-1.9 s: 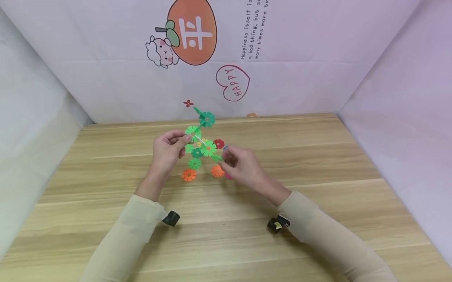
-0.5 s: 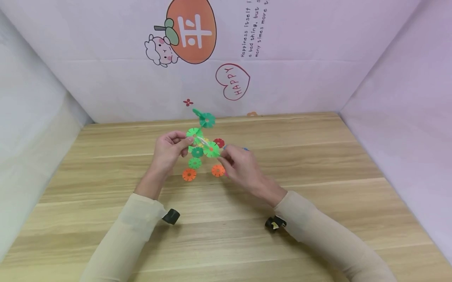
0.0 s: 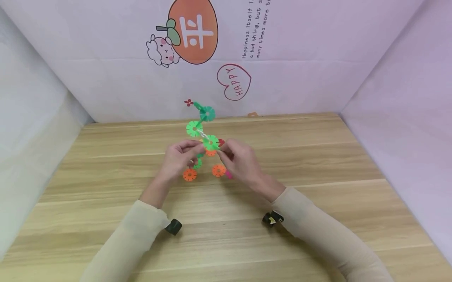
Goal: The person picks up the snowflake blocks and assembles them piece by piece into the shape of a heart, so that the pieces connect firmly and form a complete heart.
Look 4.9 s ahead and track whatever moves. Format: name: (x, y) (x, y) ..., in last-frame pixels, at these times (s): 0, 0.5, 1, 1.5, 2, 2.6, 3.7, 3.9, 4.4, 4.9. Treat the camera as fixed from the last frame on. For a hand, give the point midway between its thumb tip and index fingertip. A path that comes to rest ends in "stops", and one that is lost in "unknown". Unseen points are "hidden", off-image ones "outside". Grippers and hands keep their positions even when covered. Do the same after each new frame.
green and white snowflake block chain: (203, 135) (196, 133) (173, 126) (173, 127) (176, 128) (183, 127) (193, 129) (193, 129) stops
light green snowflake block: (198, 164) (198, 164) (198, 164) (198, 164) (196, 166) (209, 161) (221, 155) stops
left hand: (207, 145) (205, 146) (183, 137) (182, 138) (185, 139) (192, 139) (203, 139) (202, 139) (204, 140) (203, 143)
right hand: (223, 153) (217, 153) (208, 159) (200, 163) (200, 165) (217, 165) (226, 160) stops

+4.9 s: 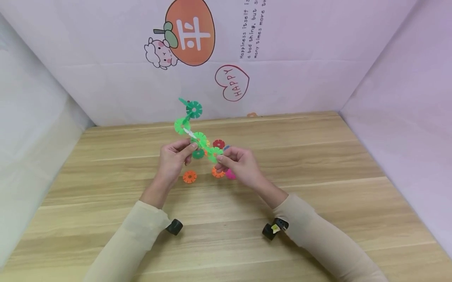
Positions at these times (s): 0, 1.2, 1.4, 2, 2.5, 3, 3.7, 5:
green and white snowflake block chain: (191, 134) (190, 119) (188, 119) (161, 114) (163, 114) (165, 116) (179, 119) (186, 120)
light green snowflake block: (215, 155) (207, 144) (204, 145) (180, 139) (181, 139) (182, 140) (195, 143) (201, 145)
light green snowflake block: (186, 148) (186, 148) (186, 148) (186, 148) hidden hidden (201, 153) (209, 155)
left hand: (202, 144) (209, 148) (206, 148) (183, 142) (183, 142) (185, 142) (196, 145) (202, 147)
right hand: (222, 160) (213, 151) (210, 152) (201, 148) (191, 149) (193, 149) (210, 160) (217, 162)

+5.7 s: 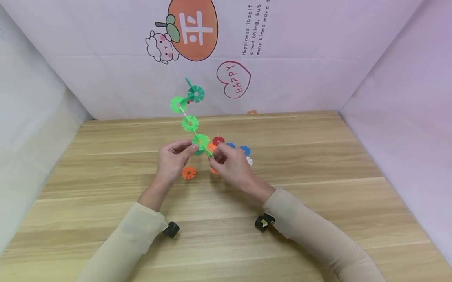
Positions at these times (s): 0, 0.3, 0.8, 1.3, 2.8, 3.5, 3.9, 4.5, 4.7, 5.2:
green and white snowflake block chain: (186, 118) (187, 118) (187, 119) (188, 119) (205, 127) (208, 129) stops
light green snowflake block: (201, 143) (201, 143) (201, 143) (201, 143) (207, 151) (206, 154) stops
light green snowflake block: (209, 153) (209, 153) (210, 153) (208, 153) (209, 163) (206, 167) stops
left hand: (201, 144) (201, 145) (202, 145) (201, 145) (209, 152) (207, 155) stops
right hand: (216, 160) (216, 160) (215, 160) (212, 160) (216, 163) (217, 168) stops

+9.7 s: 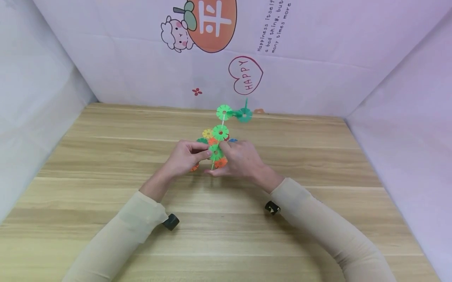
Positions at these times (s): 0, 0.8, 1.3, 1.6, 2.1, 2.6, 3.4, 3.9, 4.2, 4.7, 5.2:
green and white snowflake block chain: (222, 128) (214, 122) (212, 123) (215, 126) (215, 129) (215, 130) (217, 140) stops
light green snowflake block: (215, 152) (202, 144) (197, 143) (198, 144) (198, 145) (196, 146) (195, 149) (195, 147) hidden hidden hidden
light green snowflake block: (213, 164) (199, 156) (190, 151) (190, 152) (189, 154) (187, 154) (185, 154) (181, 150) (178, 147) (172, 142) (171, 146)
left hand: (217, 152) (202, 141) (197, 139) (198, 140) (198, 142) (196, 141) (197, 145) (201, 141) (221, 140) stops
right hand: (221, 165) (230, 156) (244, 139) (246, 136) (246, 140) (248, 137) (240, 129) (239, 133) (236, 134) stops

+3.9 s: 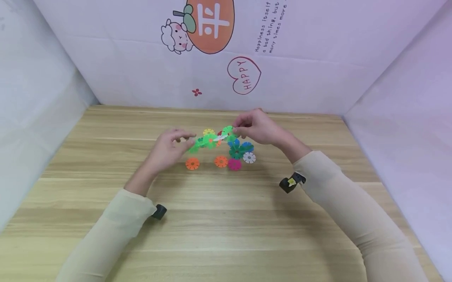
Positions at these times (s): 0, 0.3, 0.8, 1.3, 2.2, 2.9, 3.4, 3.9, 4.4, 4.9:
green and white snowflake block chain: (216, 139) (213, 137) (217, 138) (215, 139) (204, 132) (205, 133) (205, 136) (210, 139) (218, 142) (220, 145)
light green snowflake block: (196, 146) hidden hidden hidden hidden hidden hidden hidden hidden (206, 166)
light green snowflake block: (181, 148) (178, 146) (173, 141) (172, 145) hidden hidden hidden hidden hidden (198, 177)
left hand: (201, 140) (221, 138) (224, 138) (221, 140) (211, 131) (211, 134) (208, 137) (215, 140) (221, 147) (218, 147)

